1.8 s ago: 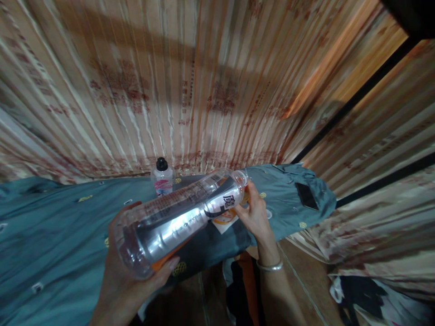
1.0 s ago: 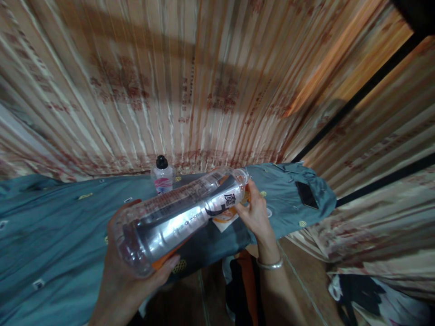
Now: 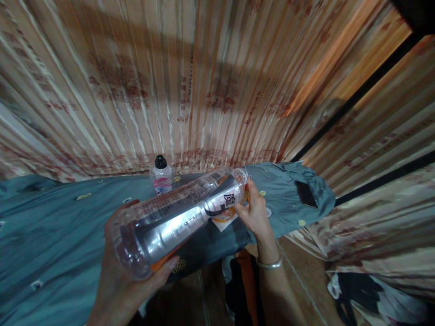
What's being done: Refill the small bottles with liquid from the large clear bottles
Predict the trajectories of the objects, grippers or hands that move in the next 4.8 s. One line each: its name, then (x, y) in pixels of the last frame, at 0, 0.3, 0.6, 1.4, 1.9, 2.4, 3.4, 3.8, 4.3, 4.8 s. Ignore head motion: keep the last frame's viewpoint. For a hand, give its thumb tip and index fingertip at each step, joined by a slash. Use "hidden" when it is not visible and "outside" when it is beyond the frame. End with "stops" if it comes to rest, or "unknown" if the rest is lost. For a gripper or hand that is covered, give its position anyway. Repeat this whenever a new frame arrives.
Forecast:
left hand: (170, 243)/(136, 200) (171, 242)/(136, 199) (171, 244)/(137, 200) (170, 248)/(130, 201) (173, 248)/(132, 200) (174, 247)/(134, 202) (169, 246)/(132, 202) (171, 245)/(133, 200) (175, 245)/(135, 198) (180, 247)/(134, 196)

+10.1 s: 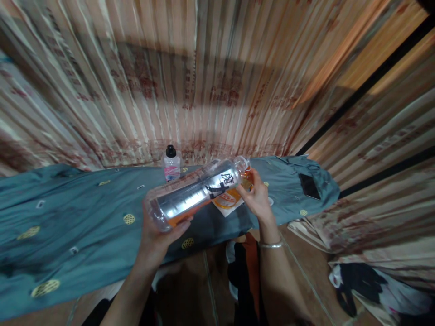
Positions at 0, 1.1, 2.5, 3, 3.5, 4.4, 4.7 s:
large clear plastic bottle: (197, 193) (199, 188) (214, 188) (212, 182) (200, 180) (162, 175) (156, 182)
left hand: (189, 220)/(166, 193) (184, 209)/(179, 198) (192, 202)/(199, 200) (180, 195)/(192, 193) (178, 198)/(184, 192) (163, 209)/(165, 196) (163, 217)/(165, 203)

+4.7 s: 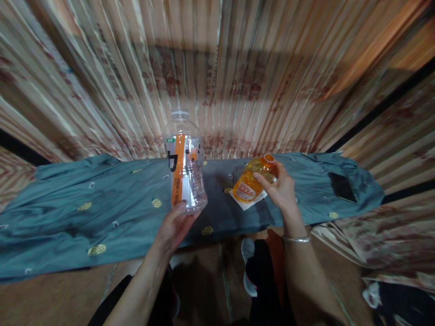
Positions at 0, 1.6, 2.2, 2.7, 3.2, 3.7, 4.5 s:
large clear plastic bottle: (184, 166) (182, 189) (181, 185) stops
orange pump cap with tube: hidden hidden (281, 183) (281, 183) (274, 186) (352, 157) outside
left hand: (189, 200)/(189, 189) (191, 211)/(172, 204) (247, 196)/(227, 174) (254, 190)/(241, 168) (254, 189)/(239, 172) stops
right hand: (254, 172)/(266, 162) (250, 172)/(262, 159) (250, 172)/(262, 160) (282, 174)/(278, 165) (274, 187)/(264, 185) (334, 163)/(339, 143) outside

